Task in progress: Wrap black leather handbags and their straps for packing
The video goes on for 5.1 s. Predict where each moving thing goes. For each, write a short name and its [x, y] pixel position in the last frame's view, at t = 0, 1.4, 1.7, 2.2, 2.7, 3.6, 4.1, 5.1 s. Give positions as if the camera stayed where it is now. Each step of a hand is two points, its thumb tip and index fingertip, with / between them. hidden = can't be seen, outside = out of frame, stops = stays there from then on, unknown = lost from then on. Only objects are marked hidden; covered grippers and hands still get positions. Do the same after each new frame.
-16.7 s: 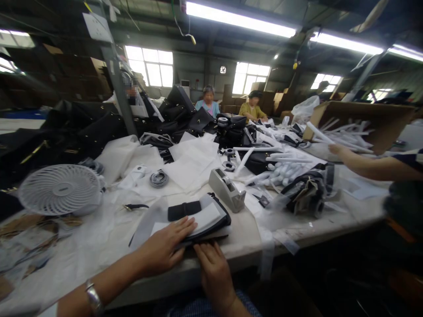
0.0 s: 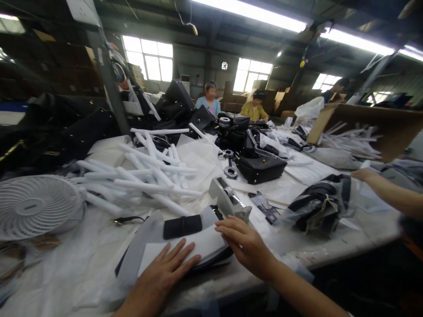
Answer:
translucent wrapping strip: hidden hidden hidden hidden hidden [225, 222] [211, 230] [216, 264]
left hand: [174, 266]/[199, 259] [173, 268]/[198, 259] [187, 266]/[197, 255] [199, 249]/[208, 246] [197, 255]/[214, 251] [199, 253]/[211, 249] [195, 254]/[215, 238] [197, 250]/[213, 238]
right hand: [227, 235]/[213, 231] [211, 226]/[203, 225] [212, 229]/[202, 224] [213, 229]/[203, 225] [217, 195]/[214, 192] [229, 236]/[218, 230] [221, 241]/[205, 233] [216, 316]/[220, 303]

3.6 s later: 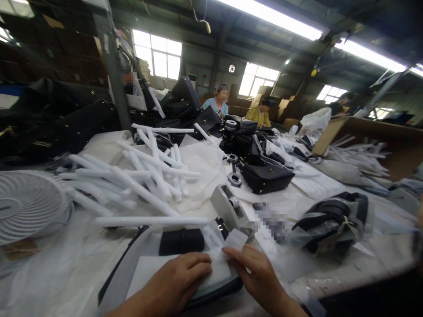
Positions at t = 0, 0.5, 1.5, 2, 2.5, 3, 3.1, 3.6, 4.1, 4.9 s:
black handbag with white wrapping: [175, 264] [174, 264] [176, 268] [176, 277] [176, 270] [172, 270] [171, 269] [173, 273] [171, 271] [174, 273]
translucent wrapping strip: [233, 243] [219, 258] [219, 294] [221, 312] [218, 279] [216, 279] [216, 279] [218, 284] [218, 276] [218, 266]
left hand: [201, 279]/[215, 275] [195, 279]/[220, 262] [197, 274]/[216, 259] [200, 275]/[217, 259] [195, 275]/[217, 261] [196, 277]/[219, 262] [197, 277]/[219, 261] [197, 280]/[220, 266] [198, 280]/[220, 267] [212, 299]/[216, 279]
right hand: [236, 260]/[224, 252] [231, 274]/[212, 262] outside outside outside [230, 296]/[224, 299] [235, 303]/[228, 305] outside [221, 297]/[213, 277] [219, 288]/[219, 287]

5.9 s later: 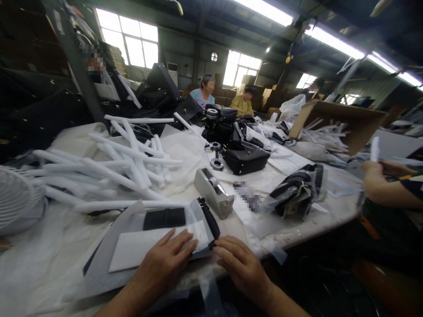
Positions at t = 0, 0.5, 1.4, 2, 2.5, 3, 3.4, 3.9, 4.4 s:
translucent wrapping strip: [199, 233] [199, 233] [195, 225] [197, 227] stops
translucent wrapping strip: [211, 297] [211, 297] [211, 297] [211, 297] [211, 297] [210, 301] [210, 265] [197, 239] [198, 242]
left hand: [185, 253]/[196, 243] [184, 251]/[197, 241] [188, 249]/[189, 227] [184, 249]/[196, 238] [183, 251]/[197, 241] [182, 252]/[197, 242] [181, 253]/[198, 243] [183, 250]/[191, 239] [182, 251]/[189, 247]
right hand: [223, 260]/[213, 252] [219, 275]/[209, 275] [200, 235]/[201, 238] [205, 246]/[200, 243] [230, 261]/[212, 250] [216, 292]/[207, 290] [209, 249]/[201, 249] [201, 230]/[193, 234] [195, 232]/[194, 221]

